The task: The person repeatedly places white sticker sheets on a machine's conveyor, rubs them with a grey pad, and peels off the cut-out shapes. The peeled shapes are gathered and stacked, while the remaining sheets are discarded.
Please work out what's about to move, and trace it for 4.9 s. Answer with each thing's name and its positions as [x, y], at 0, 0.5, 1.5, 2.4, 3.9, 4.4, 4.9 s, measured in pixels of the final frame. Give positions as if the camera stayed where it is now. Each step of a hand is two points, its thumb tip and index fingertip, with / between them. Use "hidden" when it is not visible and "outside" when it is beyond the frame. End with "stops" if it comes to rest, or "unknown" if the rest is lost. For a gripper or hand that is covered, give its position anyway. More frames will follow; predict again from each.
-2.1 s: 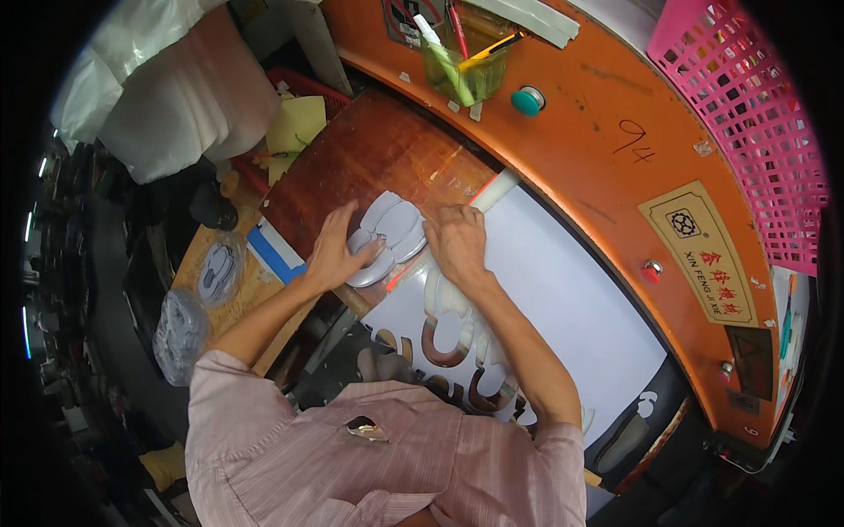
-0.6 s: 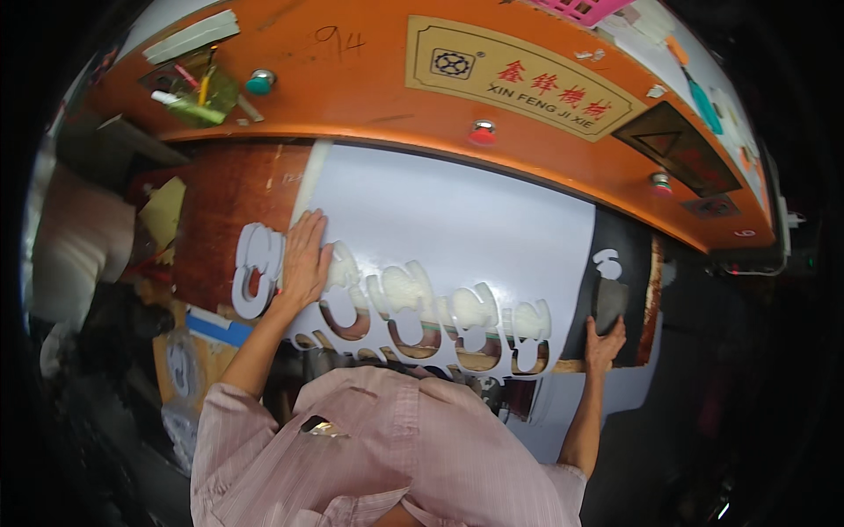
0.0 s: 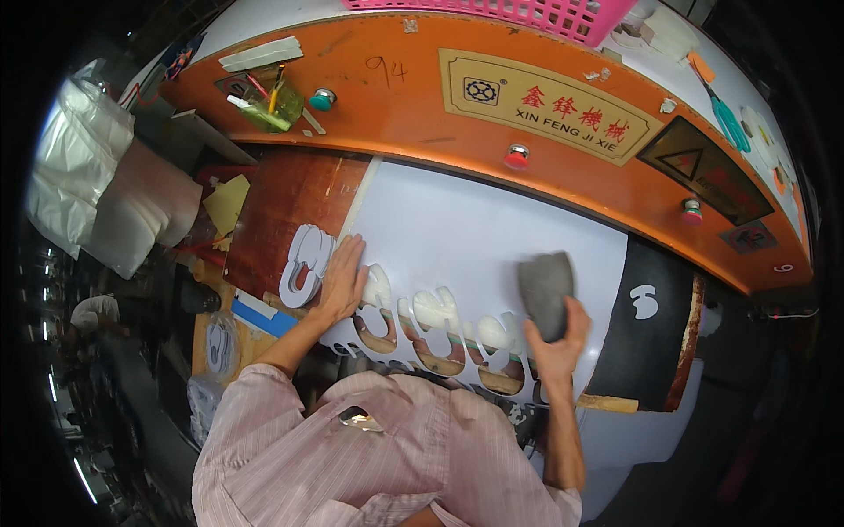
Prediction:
grey sole-shaped pad: [546, 292] [360, 217] [419, 168] hidden [456, 240] [493, 192] [493, 192]
large white sheet with cut-out holes: [475, 270] [475, 270] [471, 235] [474, 223] [463, 268] [480, 230] [488, 215]
red-brown sliding machine table: [455, 266] [455, 266] [441, 205] [465, 219] [434, 240] [472, 209] [524, 201]
left hand: [363, 269]/[360, 243] [341, 267]/[337, 240] [415, 232]/[409, 232] [425, 214]/[415, 224] [392, 302]/[385, 308] [424, 218]/[415, 229] [442, 194]/[432, 204]
right hand: [529, 326]/[566, 299] [358, 251]/[383, 219] [674, 201]/[668, 205] [509, 258]/[512, 256] [455, 260]/[466, 240] [684, 205]/[679, 207] [633, 263]/[632, 266]

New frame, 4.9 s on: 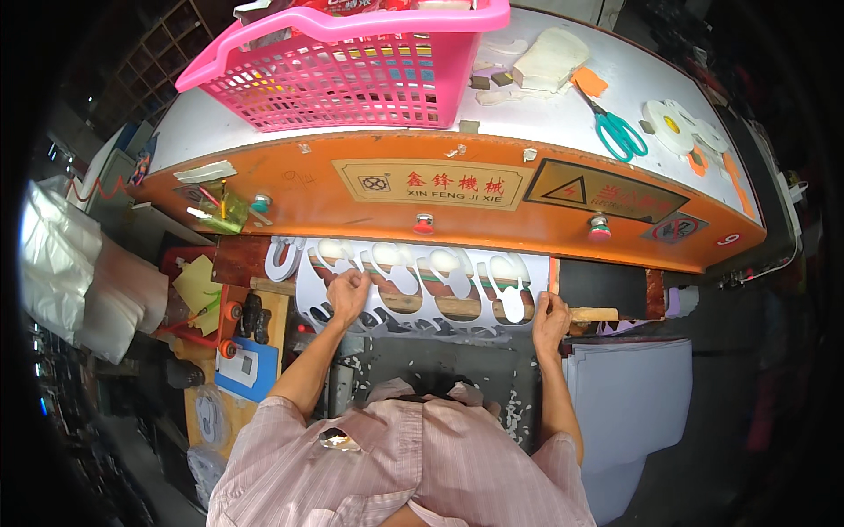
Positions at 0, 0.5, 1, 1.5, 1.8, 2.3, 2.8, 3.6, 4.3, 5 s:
grey sole-shaped pad: [414, 259] [414, 259] [386, 306] [440, 322] [440, 302] [452, 282] [452, 282] [452, 282] [486, 310] [502, 277]
large white sheet with cut-out holes: [422, 274] [418, 290] [419, 324] [416, 329] [419, 319] [418, 294] [419, 280] [418, 305] [419, 333] [420, 295]
red-brown sliding machine table: [433, 267] [407, 301] [398, 319] [398, 319] [398, 319] [417, 290] [442, 281] [424, 316] [426, 313] [427, 294]
left hand: [365, 276]/[360, 284] [354, 312]/[350, 318] [350, 373]/[346, 380] [351, 379]/[347, 385] [351, 362]/[347, 370] [360, 304]/[356, 315] [363, 277]/[358, 288] [350, 340]/[350, 350] [349, 371]/[349, 379] [351, 306]/[349, 311]
right hand: [543, 298]/[546, 298] [520, 340]/[528, 333] [382, 337]/[392, 313] [435, 347]/[442, 328] [436, 328]/[443, 311] [560, 239]/[561, 243] [542, 301]/[546, 303] [495, 342]/[512, 330] [488, 342]/[498, 325] [557, 242]/[558, 245]

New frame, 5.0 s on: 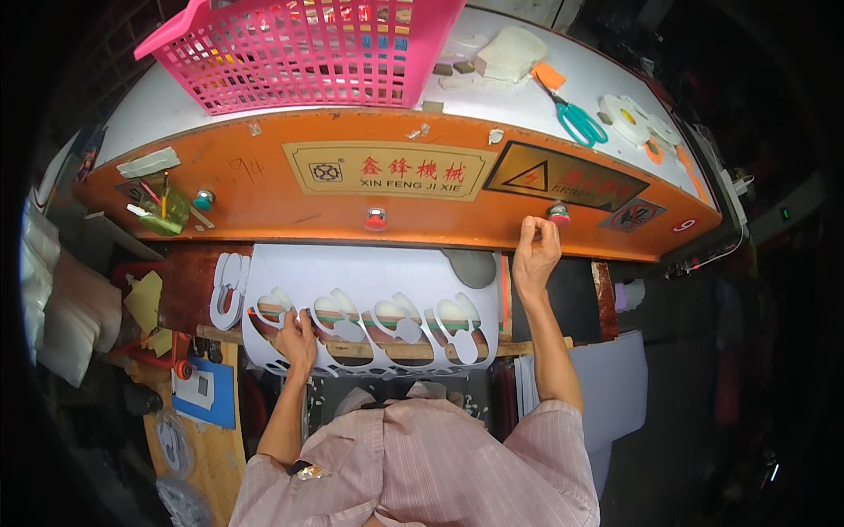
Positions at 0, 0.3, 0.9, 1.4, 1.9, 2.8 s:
grey sole-shaped pad: [471, 266] [471, 266] [471, 266] [471, 266] [455, 380] [252, 336]
large white sheet with cut-out holes: [373, 298] [373, 278] [370, 290] [360, 327] [375, 352] [375, 352]
red-brown sliding machine table: [385, 292] [402, 272] [385, 296] [337, 336] [365, 345] [365, 345]
left hand: [303, 310]/[300, 316] [307, 268]/[303, 278] [299, 296]/[296, 298] [285, 398]/[281, 399] [271, 375]/[253, 352] [261, 380]/[242, 359]
right hand: [530, 224]/[530, 229] [537, 256]/[537, 258] [503, 305]/[502, 314] [482, 381]/[496, 370] [459, 409]/[470, 384] [267, 363]/[268, 343]

